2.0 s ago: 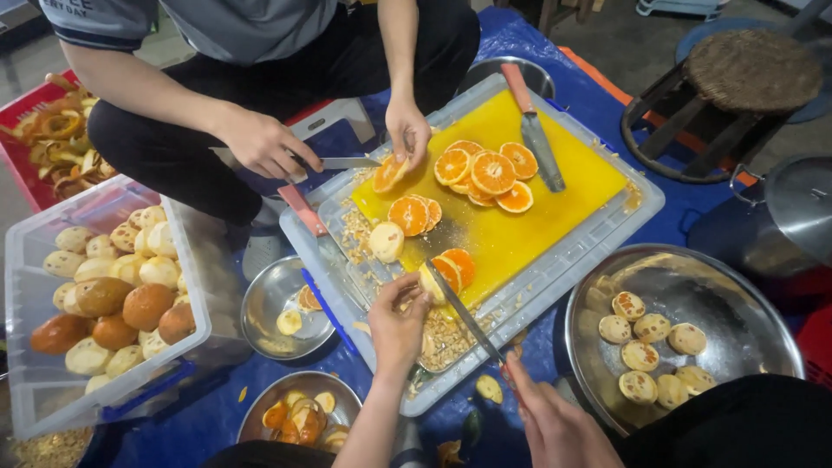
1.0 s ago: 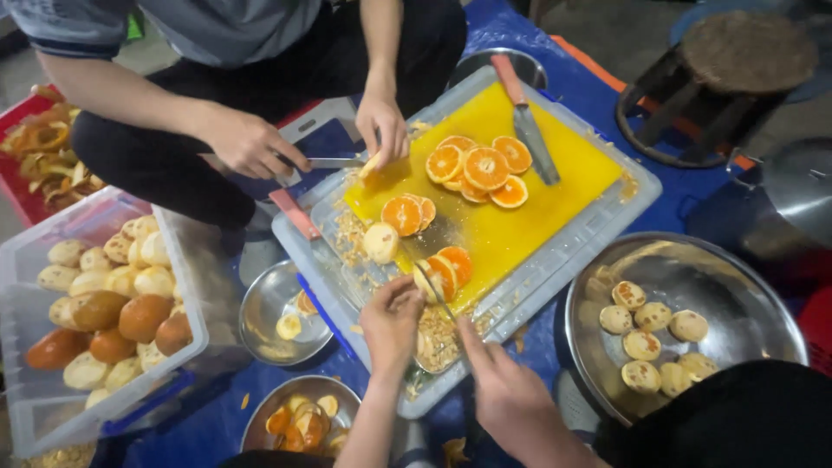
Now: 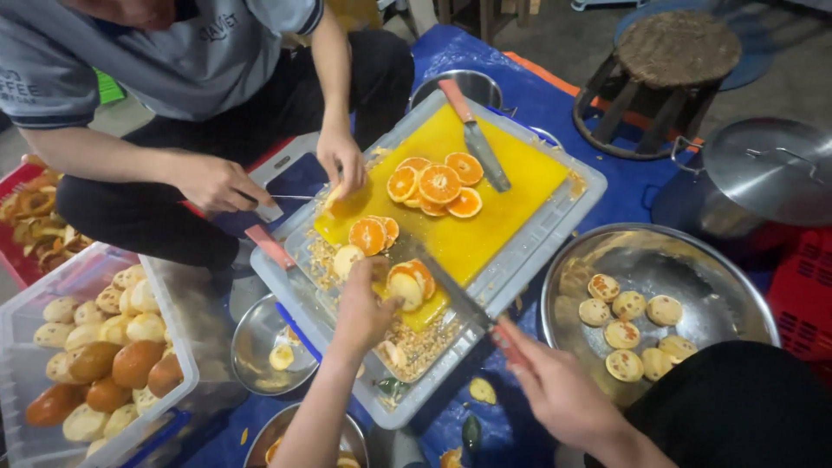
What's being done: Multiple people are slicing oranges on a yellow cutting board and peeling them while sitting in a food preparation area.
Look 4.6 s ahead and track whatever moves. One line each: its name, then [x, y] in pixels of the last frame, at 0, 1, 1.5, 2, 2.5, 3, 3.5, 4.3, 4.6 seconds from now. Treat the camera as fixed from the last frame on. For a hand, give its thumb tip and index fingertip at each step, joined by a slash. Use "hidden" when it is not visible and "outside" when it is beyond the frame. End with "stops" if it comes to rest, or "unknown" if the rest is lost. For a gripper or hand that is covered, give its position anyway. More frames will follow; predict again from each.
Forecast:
long knife with red handle: [468, 306] [717, 323] [748, 344] [691, 276] [510, 304] [498, 290] [494, 292] [495, 287] [493, 295]
peeled orange: [407, 286] [381, 252] [381, 252] [381, 252] [381, 252] [389, 253] [390, 259] [267, 350] [267, 350]
peeled orange: hidden hidden hidden [654, 286] [409, 290] [426, 278] stops
left hand: [402, 298]/[388, 264] [578, 313]/[577, 303] [671, 350]/[676, 334] [689, 309]/[668, 279] [433, 305]/[404, 267] [397, 264]/[414, 236] [398, 274]/[399, 252] [241, 348]/[249, 355] [359, 308]/[351, 283]
right hand: [511, 365]/[501, 317] [766, 366]/[729, 331] [799, 405]/[791, 405] [674, 321]/[657, 336] [547, 349]/[536, 305] [523, 339]/[523, 297] [518, 334]/[518, 294] [517, 327]/[517, 289] [508, 344]/[511, 299]

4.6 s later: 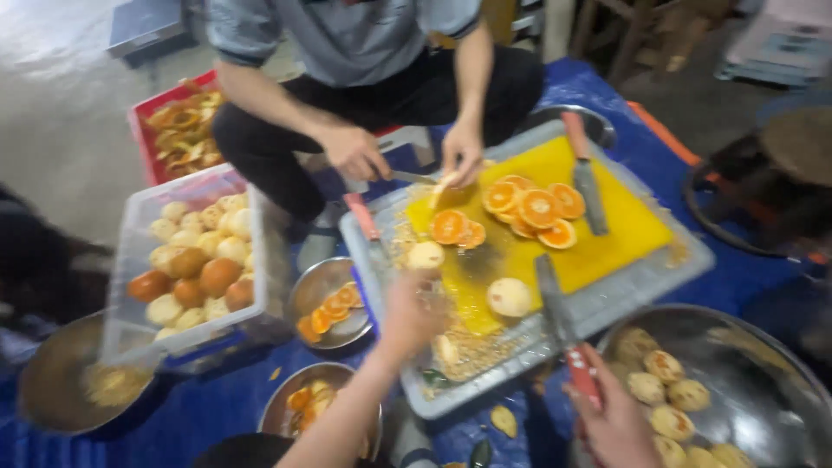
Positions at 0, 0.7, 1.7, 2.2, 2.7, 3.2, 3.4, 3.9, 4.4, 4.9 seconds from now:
long knife with red handle: [566, 335] [534, 343] [519, 337] [518, 330] [521, 345] [521, 345] [509, 325] [502, 337] [515, 338] [511, 346]
peeled orange: [508, 298] [482, 293] [490, 293] [484, 291] [486, 290] [485, 288] [483, 289] [483, 288] [485, 290] [490, 288]
left hand: [439, 300]/[438, 275] [489, 308]/[478, 280] [498, 310]/[488, 283] [486, 300]/[481, 277] [489, 301]/[477, 282] [490, 299]/[479, 282] [486, 300]/[479, 284] [481, 298]/[474, 281] stops
right hand: [569, 387]/[583, 346] [559, 407]/[554, 358] [541, 393]/[531, 344] [542, 404]/[542, 352] [544, 420]/[545, 365] [544, 419]/[546, 362] [528, 391]/[526, 346] [519, 400]/[519, 350] [533, 408]/[535, 357] [529, 421]/[536, 368]

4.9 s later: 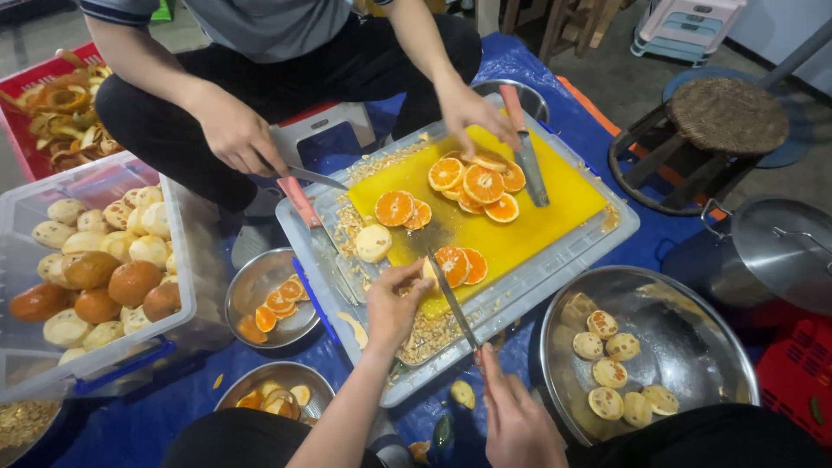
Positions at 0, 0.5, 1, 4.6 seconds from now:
long knife with red handle: [464, 325] [452, 303] [447, 310] [721, 339]
left hand: [431, 281]/[423, 263] [430, 281]/[423, 264] [426, 281]/[421, 266] [641, 325]/[632, 294]
right hand: [486, 396]/[489, 344] [471, 374]/[471, 323] [478, 384]/[466, 332] [752, 400]/[738, 375]

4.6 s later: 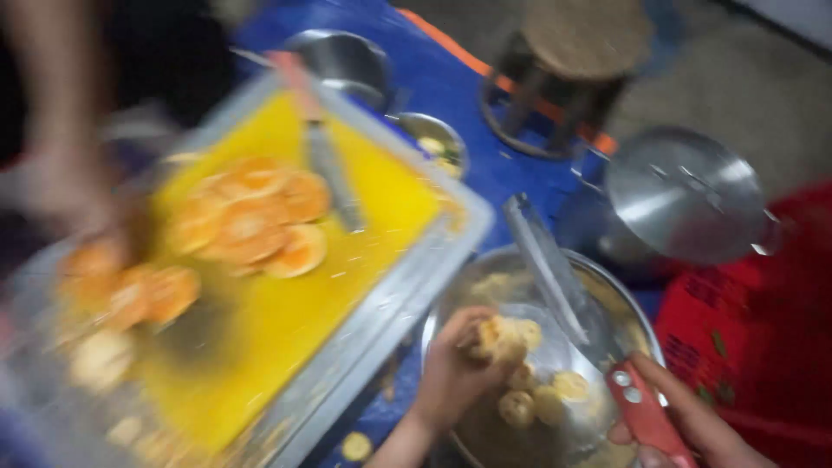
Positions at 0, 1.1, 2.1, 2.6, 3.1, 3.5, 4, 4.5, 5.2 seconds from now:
long knife with red handle: [601, 344] [309, 425] outside [253, 434] [253, 443] [250, 461] [221, 436] [252, 422] [253, 459]
peeled orange: [502, 339] [105, 401] [183, 390] [189, 385] [191, 380] [182, 383] [202, 371] [189, 384] [193, 382]
left hand: [507, 360]/[492, 320] [101, 430]/[56, 407] [183, 420]/[159, 393] [185, 413]/[163, 382] [174, 415]/[158, 381] [170, 417]/[158, 383] [183, 411]/[168, 376] [178, 411]/[162, 372] [174, 411]/[163, 377]
right hand: [641, 422]/[623, 390] outside/[327, 459] outside outside/[273, 446] outside/[282, 460] outside outside/[245, 448] outside/[283, 433] outside

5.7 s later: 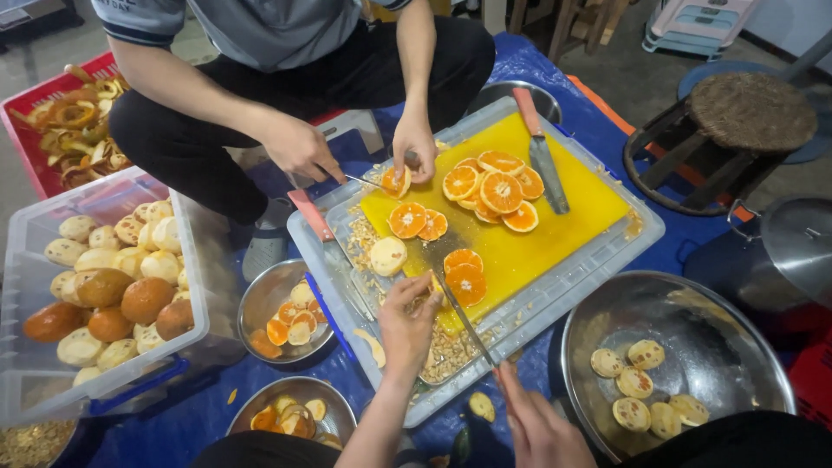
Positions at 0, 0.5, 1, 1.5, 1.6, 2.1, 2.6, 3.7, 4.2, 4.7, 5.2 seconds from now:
long knife with red handle: [478, 342] [459, 325] [483, 308] [532, 318] [529, 319] [542, 316] [580, 318] [532, 338] [482, 360] [537, 326] [534, 329]
peeled orange: [435, 286] [435, 284] [443, 294] [448, 302] [449, 301] [472, 245] [515, 246] stops
stack of orange slices: [464, 277] [464, 277] [464, 277] [464, 277] [464, 277] [464, 277] [461, 285] [414, 295] [372, 300] [427, 289] [424, 313]
left hand: [440, 294]/[432, 275] [435, 294]/[429, 278] [453, 303]/[438, 290] [442, 310]/[431, 273] [461, 313]/[433, 276] [482, 256]/[472, 265] [464, 310]/[471, 262] [426, 307]/[411, 295] [374, 291]/[369, 282] [431, 287]/[422, 269] [428, 304]/[420, 290]
right hand: [510, 414]/[504, 356] [490, 399]/[477, 341] [518, 376]/[509, 319] [560, 378]/[552, 323] [556, 378]/[551, 323] [568, 373]/[564, 320] [596, 374]/[596, 326] [580, 394]/[554, 343] [529, 409]/[504, 359] [570, 383]/[561, 333] [564, 384]/[557, 334]

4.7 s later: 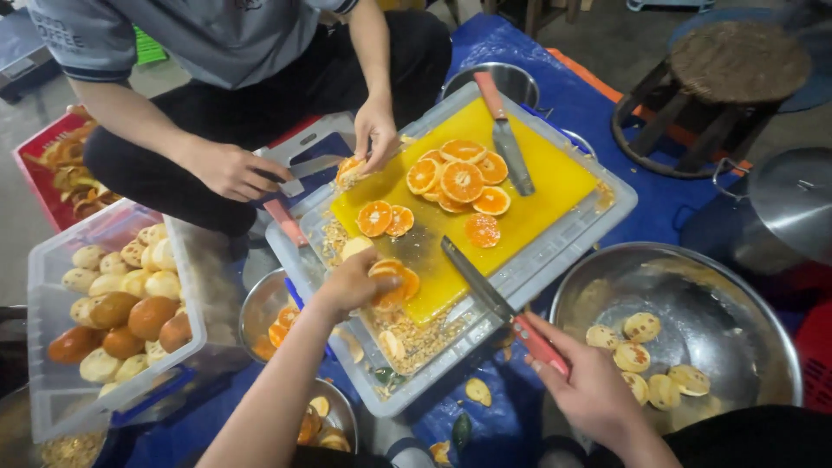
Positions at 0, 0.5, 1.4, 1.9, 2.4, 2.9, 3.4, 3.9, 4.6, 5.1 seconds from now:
long knife with red handle: [503, 308] [503, 311] [651, 305] [779, 343] [649, 329] [523, 306] [475, 322] [461, 320] [460, 321] [450, 321]
stack of orange slices: [393, 282] [397, 304] hidden hidden hidden [284, 324] stops
peeled orange: hidden hidden hidden hidden [590, 337] [414, 277] [409, 281] stops
left hand: [399, 279]/[393, 263] [402, 296]/[396, 283] [371, 259]/[367, 250] [589, 362]/[605, 346] [600, 344]/[590, 315] [426, 284]/[404, 263] [413, 292]/[403, 272] [415, 292]/[406, 276] [417, 292]/[410, 275] [411, 291]/[403, 272]
right hand: [535, 361]/[529, 312] [534, 363]/[527, 314] [698, 383]/[676, 320] [817, 413]/[816, 359] [679, 406]/[675, 349] [547, 360]/[533, 326] [515, 387]/[500, 337] [496, 377]/[481, 330] [499, 369]/[478, 329] [491, 385]/[474, 342]

